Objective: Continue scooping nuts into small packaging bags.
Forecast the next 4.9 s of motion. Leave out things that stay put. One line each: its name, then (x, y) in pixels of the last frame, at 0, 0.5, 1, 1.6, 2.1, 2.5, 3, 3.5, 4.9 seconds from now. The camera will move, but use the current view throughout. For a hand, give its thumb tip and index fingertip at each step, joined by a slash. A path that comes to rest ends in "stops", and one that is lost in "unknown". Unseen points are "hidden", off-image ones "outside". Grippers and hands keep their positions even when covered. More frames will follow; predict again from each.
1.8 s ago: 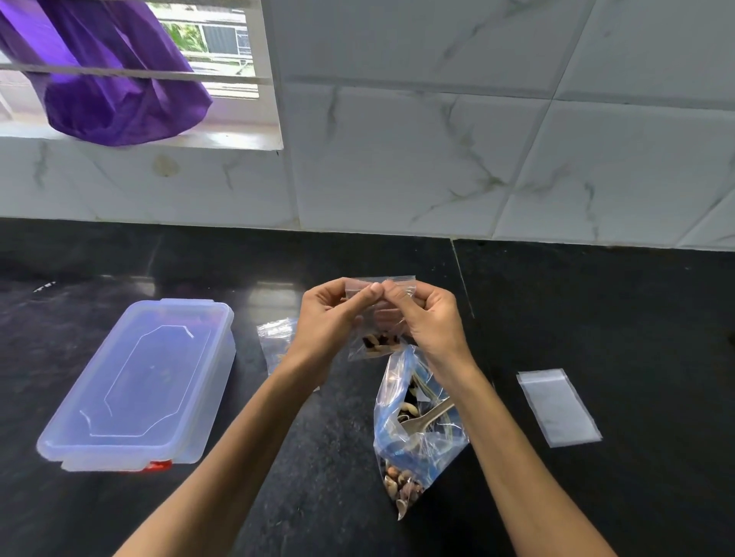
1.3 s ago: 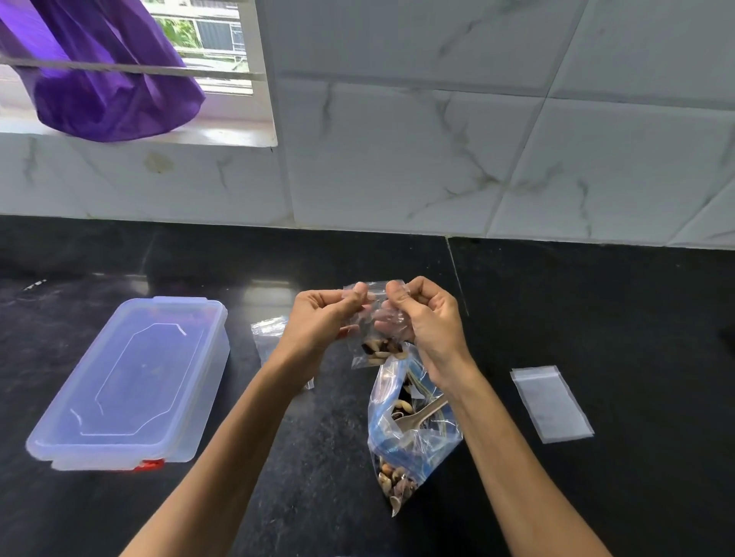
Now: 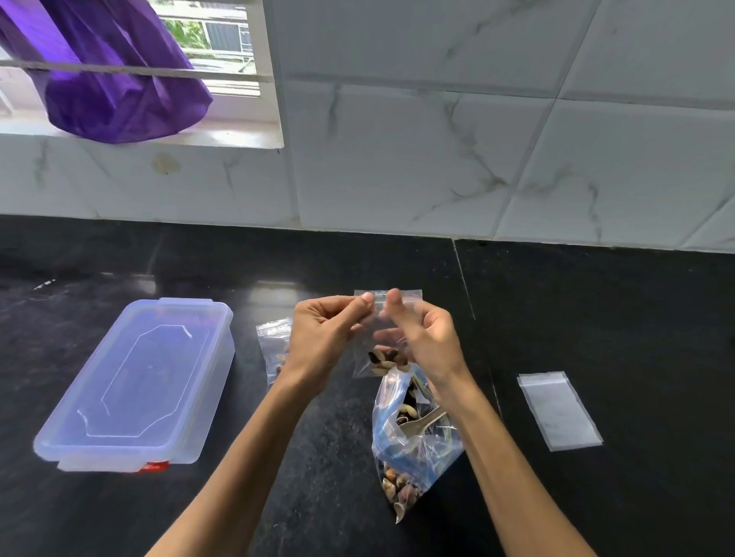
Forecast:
small clear zip bag with nuts: (385, 334) (385, 332) (375, 329) (367, 334) (366, 338) (368, 337) (366, 334) (364, 333) (296, 364)
left hand: (371, 296)/(385, 304) (372, 299)/(382, 306) (353, 293)/(367, 300) (365, 301)/(372, 307) (364, 309)/(371, 313) (372, 311)/(379, 312) (363, 303)/(374, 310) (350, 303)/(356, 300) (275, 358)/(271, 348)
right hand: (389, 294)/(373, 310) (381, 298)/(370, 304) (390, 297)/(386, 303) (386, 295)/(373, 307) (380, 299)/(368, 312) (382, 301)/(366, 311) (371, 305)/(361, 310) (367, 304)/(359, 309) (309, 354)/(306, 355)

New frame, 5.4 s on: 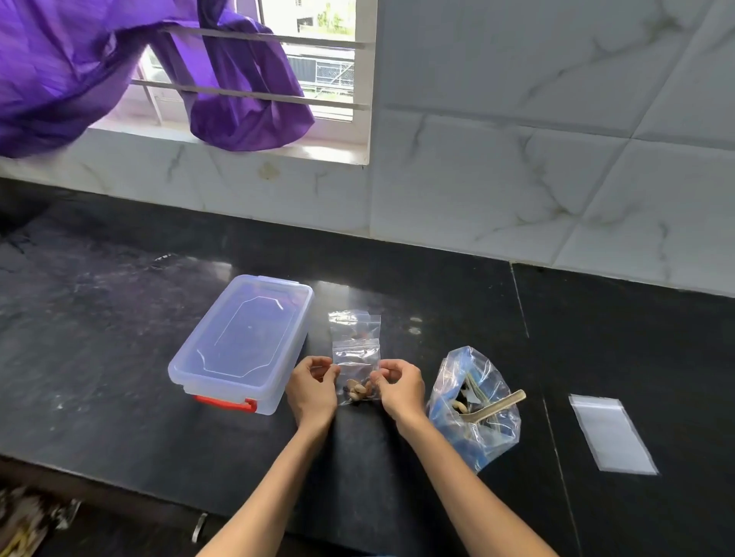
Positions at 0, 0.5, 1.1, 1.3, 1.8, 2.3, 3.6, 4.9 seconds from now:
small clear zip bag with nuts: (356, 371) (356, 367) (339, 364) stops
small clear zip bag: (612, 434) (612, 434) (612, 434) (612, 434) (606, 431) (598, 431) (487, 380) (426, 327)
left hand: (339, 365)/(334, 365) (333, 356)/(331, 355) (412, 336)/(408, 321) (499, 362)/(499, 346) (586, 419)/(567, 406) (585, 421)/(576, 403) (477, 347)/(483, 352) (434, 336)/(435, 332)
right hand: (373, 373)/(376, 366) (373, 367)/(378, 365) (448, 356)/(454, 336) (544, 380)/(550, 360) (614, 422)/(634, 414) (597, 428)/(623, 421) (497, 366)/(493, 357) (433, 330)/(426, 327)

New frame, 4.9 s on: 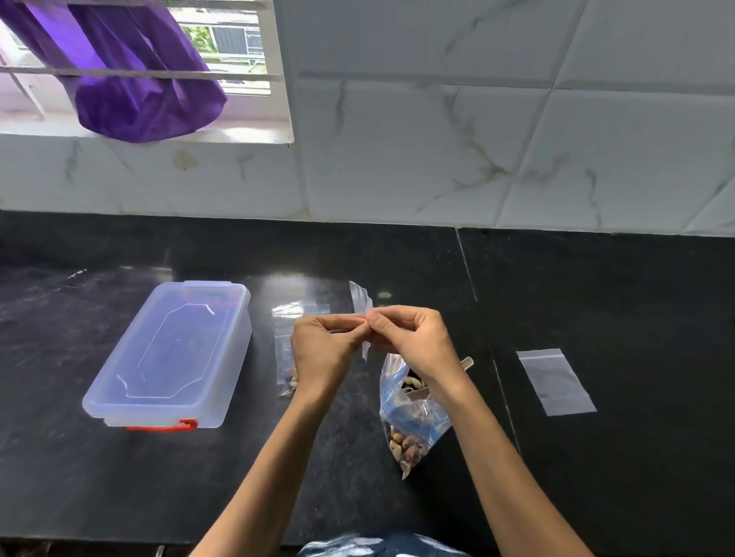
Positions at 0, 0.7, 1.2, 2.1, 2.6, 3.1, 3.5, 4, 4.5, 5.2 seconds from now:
small clear zip bag: (363, 312) (359, 317) (376, 318) (369, 325) (369, 317) (368, 305) (367, 311) (372, 323) (370, 334) (359, 387)
left hand: (373, 320)/(374, 316) (385, 325)/(373, 327) (369, 304)/(372, 304) (364, 319)/(371, 323) (367, 323)/(364, 323) (365, 317)/(368, 322) (379, 324)/(359, 311) (399, 346)/(384, 283) (398, 350)/(395, 305) (386, 398)/(374, 367)
right hand: (370, 314)/(364, 312) (374, 310)/(366, 315) (370, 322)/(363, 310) (365, 319)/(369, 324) (371, 325)/(382, 324) (376, 323)/(391, 318) (382, 327)/(371, 326) (380, 323)/(365, 301) (385, 318)/(357, 333) (447, 360)/(451, 357)

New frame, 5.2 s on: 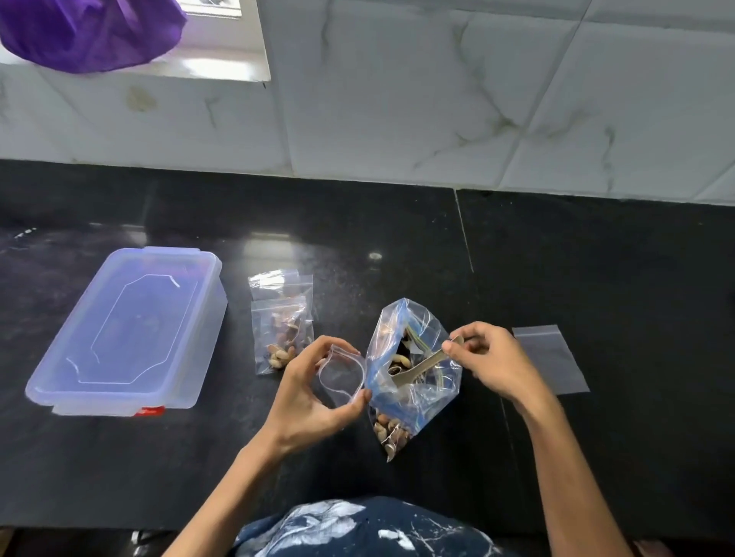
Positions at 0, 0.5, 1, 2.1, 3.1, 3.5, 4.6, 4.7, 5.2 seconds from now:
small clear zip bag: (342, 377) (371, 432) (370, 422) (374, 406) (394, 363) (391, 359) (367, 409) (367, 410) (370, 417)
small beige spoon: (423, 366) (425, 360) (431, 370) (452, 351) (418, 329) (423, 322) (433, 385) (447, 393) (452, 391)
left hand: (373, 388)/(360, 353) (408, 474)/(370, 394) (406, 445)/(364, 386) (418, 419)/(374, 369) (442, 369)/(406, 333) (434, 364)/(400, 325) (392, 392)/(371, 375) (393, 390)/(374, 374) (395, 397)/(372, 379)
right hand: (440, 341)/(444, 337) (437, 324)/(431, 337) (434, 335)/(425, 357) (483, 307)/(465, 328) (457, 287)/(439, 291) (481, 315)/(453, 310) (460, 375)/(446, 379) (465, 371)/(452, 386) (474, 365)/(454, 383)

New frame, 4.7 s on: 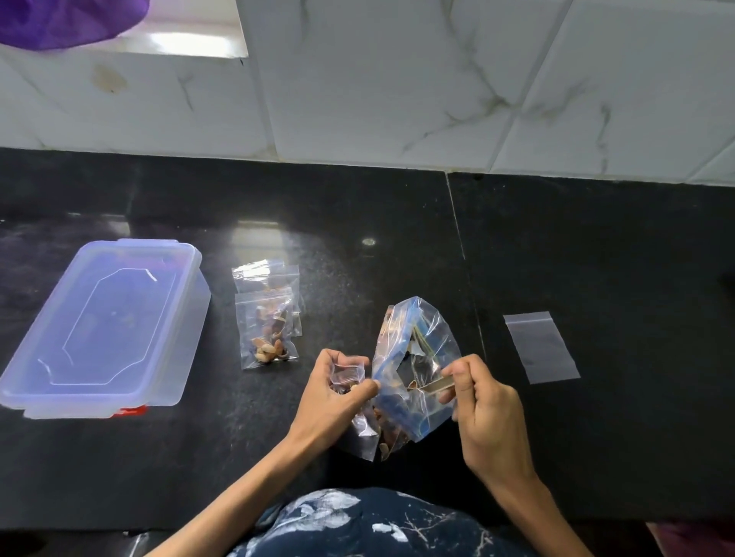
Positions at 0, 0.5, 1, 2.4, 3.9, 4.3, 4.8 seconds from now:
small clear zip bag: (355, 404) (359, 410) (348, 390) (376, 348) (352, 270) (347, 278) (350, 289)
small beige spoon: (436, 385) (442, 380) (460, 367) (415, 308) (419, 390) stops
left hand: (381, 383)/(362, 367) (383, 391)/(361, 371) (385, 382)/(349, 355) (415, 341)/(376, 314) (348, 245)/(348, 233) (355, 247)/(342, 208) (355, 258)/(326, 202)
right hand: (455, 363)/(442, 377) (465, 354)/(444, 373) (504, 340)/(480, 353) (478, 312)/(447, 303) (378, 236)/(367, 246) (357, 245)/(349, 249) (359, 260)/(349, 262)

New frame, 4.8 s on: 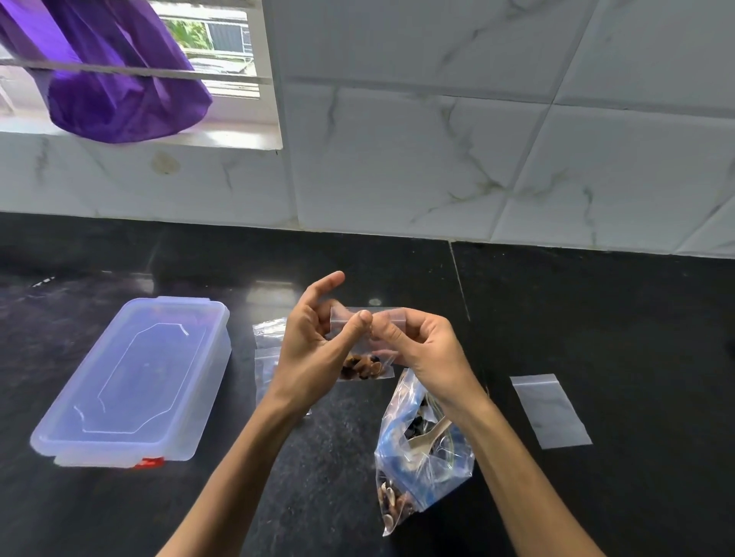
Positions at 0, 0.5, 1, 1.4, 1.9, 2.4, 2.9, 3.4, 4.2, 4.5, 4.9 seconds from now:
small clear zip bag: (365, 346) (368, 350) (373, 355) (366, 360) (370, 362) (365, 365) (369, 367) (370, 373) stops
left hand: (372, 318)/(347, 269) (373, 327)/(382, 329) (378, 327)/(385, 333) (369, 330)/(376, 337) (366, 337)/(376, 343) (363, 335)/(371, 343) (361, 336)/(371, 338) (366, 340)/(375, 349) (369, 344)/(376, 349) stops
right hand: (374, 320)/(365, 321) (378, 311)/(366, 332) (381, 318)/(365, 329) (376, 327)/(364, 335) (383, 332)/(374, 339) (379, 332)/(366, 338) (380, 334)/(370, 335) (376, 340)/(367, 344) (377, 341)/(370, 344) (390, 340)/(380, 348) (384, 338)/(374, 344)

